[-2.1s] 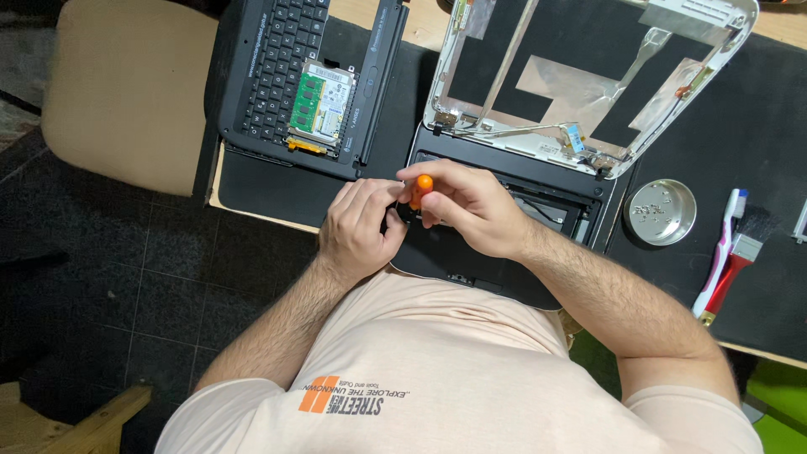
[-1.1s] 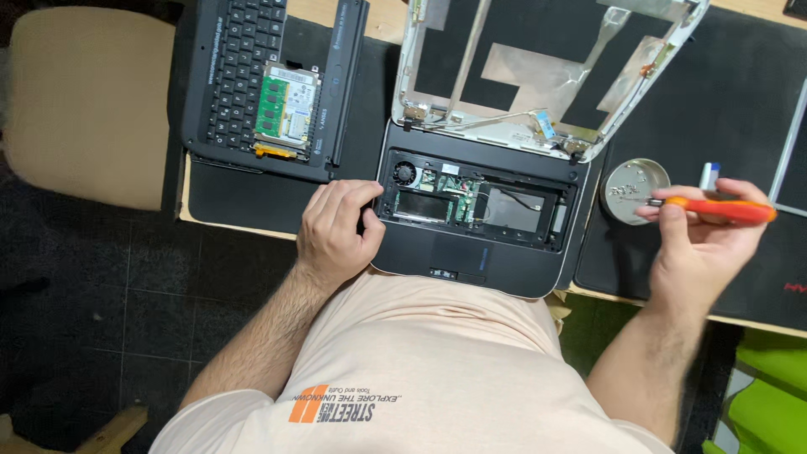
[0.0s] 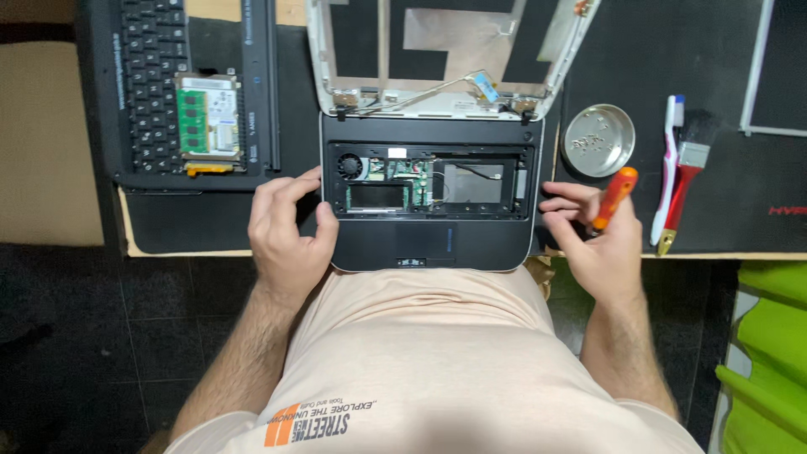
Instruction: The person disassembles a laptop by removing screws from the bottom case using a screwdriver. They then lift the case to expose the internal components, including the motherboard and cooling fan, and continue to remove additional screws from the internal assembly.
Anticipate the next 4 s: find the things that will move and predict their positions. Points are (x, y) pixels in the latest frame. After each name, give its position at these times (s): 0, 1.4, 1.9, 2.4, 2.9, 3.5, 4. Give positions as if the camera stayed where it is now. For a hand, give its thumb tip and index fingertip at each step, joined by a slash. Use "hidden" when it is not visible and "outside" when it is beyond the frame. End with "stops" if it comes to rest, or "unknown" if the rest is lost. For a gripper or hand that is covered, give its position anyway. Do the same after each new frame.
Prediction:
orange-handled screwdriver: (610, 204) (483, 190) (488, 195) (478, 202) stops
left hand: (322, 199)/(317, 183) (426, 236)/(417, 199) stops
right hand: (549, 212)/(572, 199) (452, 191)/(464, 184) (451, 196)/(464, 187) (448, 205)/(455, 194) (449, 202)/(458, 194) (451, 206)/(454, 199) (448, 206)/(449, 199)

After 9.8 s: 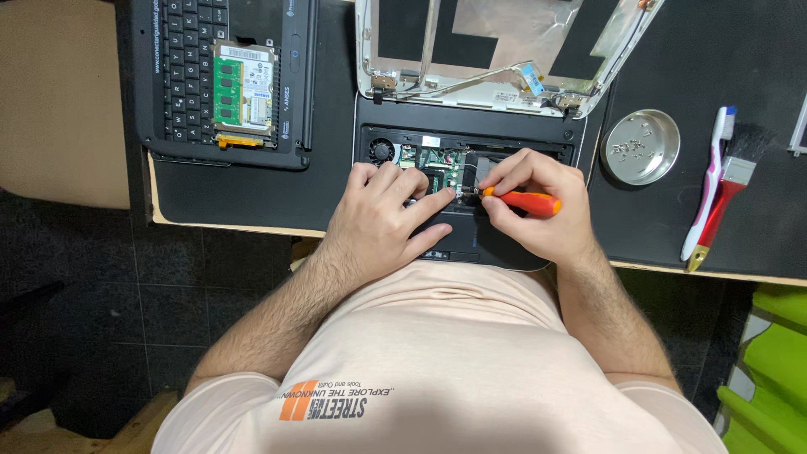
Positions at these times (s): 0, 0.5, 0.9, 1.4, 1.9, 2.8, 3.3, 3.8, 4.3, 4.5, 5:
orange-handled screwdriver: (520, 201) (518, 194) (510, 196) (510, 199) (595, 197) (631, 221) (631, 223) (623, 219) (631, 199) (627, 188) (660, 150)
partly disassembled open laptop: (470, 119) (470, 119) (470, 119) (470, 119) (470, 119) (482, 122) (482, 123) (472, 123) (486, 117) stops
round metal tin of screws: (641, 146) (641, 146) (641, 146) (641, 146) (641, 146) (641, 146) (641, 146) (641, 146) (644, 143) (650, 140) (691, 110)
left hand: (452, 226)/(449, 194) (452, 225)/(451, 188) (451, 225)/(451, 186) (453, 225)/(451, 187) (434, 215)/(435, 183) (357, 186)/(330, 196) (358, 188)/(333, 200) (356, 194)/(338, 202) (356, 181)/(355, 177) (362, 183)/(362, 177) (352, 176)/(360, 173)
right hand: (483, 200)/(491, 191) (484, 192)/(496, 186) (479, 194)/(487, 190) (480, 197)/(487, 194) (552, 182)/(608, 161) (565, 205)/(607, 224) (567, 208)/(608, 233) (569, 204)/(605, 231) (601, 165)/(622, 195) (612, 156)/(622, 189) (647, 126)/(656, 149)

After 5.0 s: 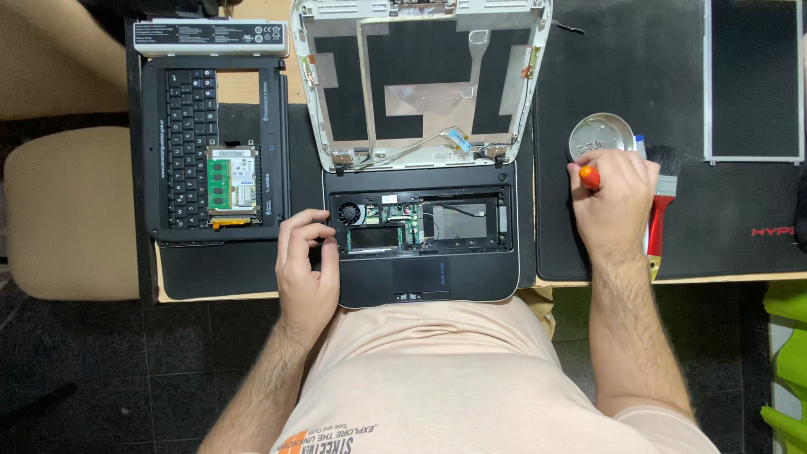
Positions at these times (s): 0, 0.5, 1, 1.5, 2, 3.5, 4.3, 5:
orange-handled screwdriver: (589, 178) (590, 192) (559, 192) (559, 178) (549, 168) (553, 162) (545, 161) (556, 173)
left hand: (326, 237)/(331, 234) (312, 233)/(330, 229) (387, 235)/(359, 194) (394, 241)/(364, 185) stops
right hand: (574, 160)/(584, 178) (586, 183)/(580, 185) (534, 192)/(575, 169) (533, 175)/(582, 157) (522, 164)/(565, 150) (517, 154)/(570, 141) (512, 158)/(554, 148) (531, 168)/(552, 166)

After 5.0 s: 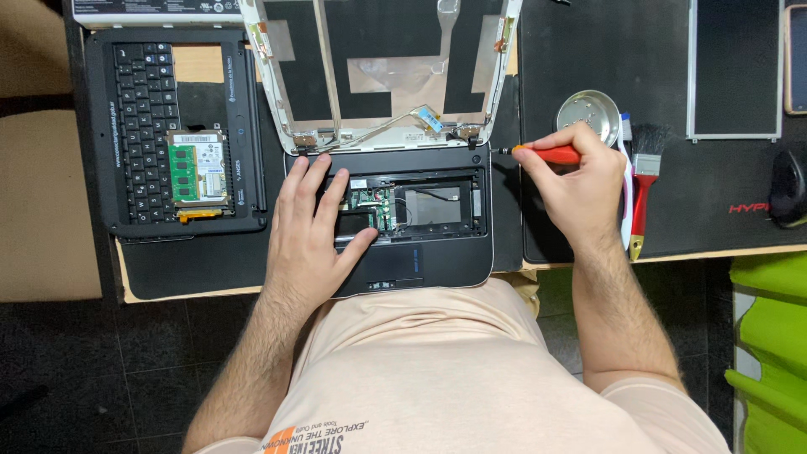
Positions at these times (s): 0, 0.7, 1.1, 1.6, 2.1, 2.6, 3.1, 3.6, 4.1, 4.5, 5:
orange-handled screwdriver: (542, 154) (525, 176) (514, 172) (510, 164) (512, 165) (505, 158) hidden hidden hidden hidden hidden
left hand: (375, 228)/(346, 173) (376, 229)/(346, 173) (377, 232)/(348, 173) (382, 229)/(353, 163) (380, 228)/(353, 164) (382, 232)/(355, 165) (380, 235)/(361, 168) (381, 236)/(360, 167) (380, 234)/(359, 168) (464, 233)/(461, 170) (495, 236)/(467, 154)
right hand: (517, 149)/(539, 147) (512, 170)/(521, 169) (508, 172)/(516, 169) (508, 167)/(509, 160) (511, 167)/(506, 156) (507, 166)/(511, 161) (518, 157)/(525, 169) (514, 165)/(517, 169) (503, 174)/(500, 167) (500, 171)/(497, 162) (496, 169)/(495, 160)

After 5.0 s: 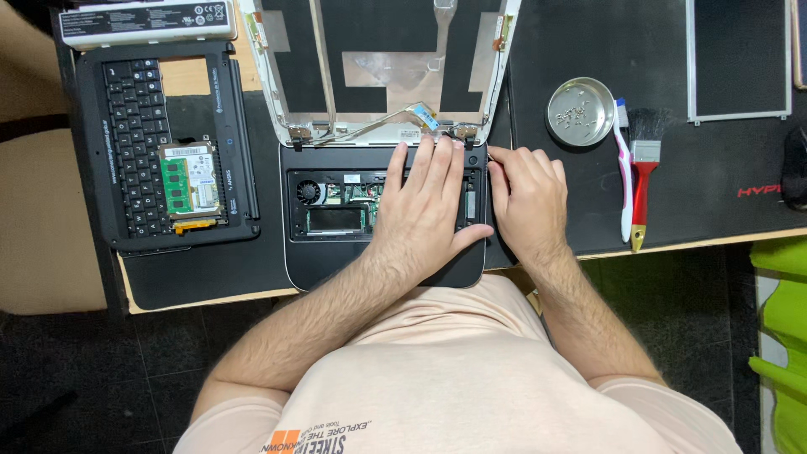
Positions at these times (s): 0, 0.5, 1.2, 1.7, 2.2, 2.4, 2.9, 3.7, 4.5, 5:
orange-handled screwdriver: hidden hidden hidden hidden hidden hidden hidden (495, 191) (492, 214) (490, 215)
left hand: (491, 232)/(457, 149) (487, 216)/(461, 152) (488, 217)/(461, 153) (495, 218)/(463, 152) (500, 219)/(462, 146) (500, 219)/(462, 146) (491, 230)/(462, 152) (391, 398)/(395, 373) (420, 290)/(424, 257) (424, 289)/(425, 247)
right hand: (490, 162)/(488, 153) (491, 163)/(489, 157) (498, 167)/(496, 160) (506, 157)/(505, 155) (504, 152)/(508, 160) (519, 144)/(513, 152) (510, 155)/(526, 170) (505, 190)/(506, 186) (512, 221)/(507, 220) (513, 220)/(512, 224)

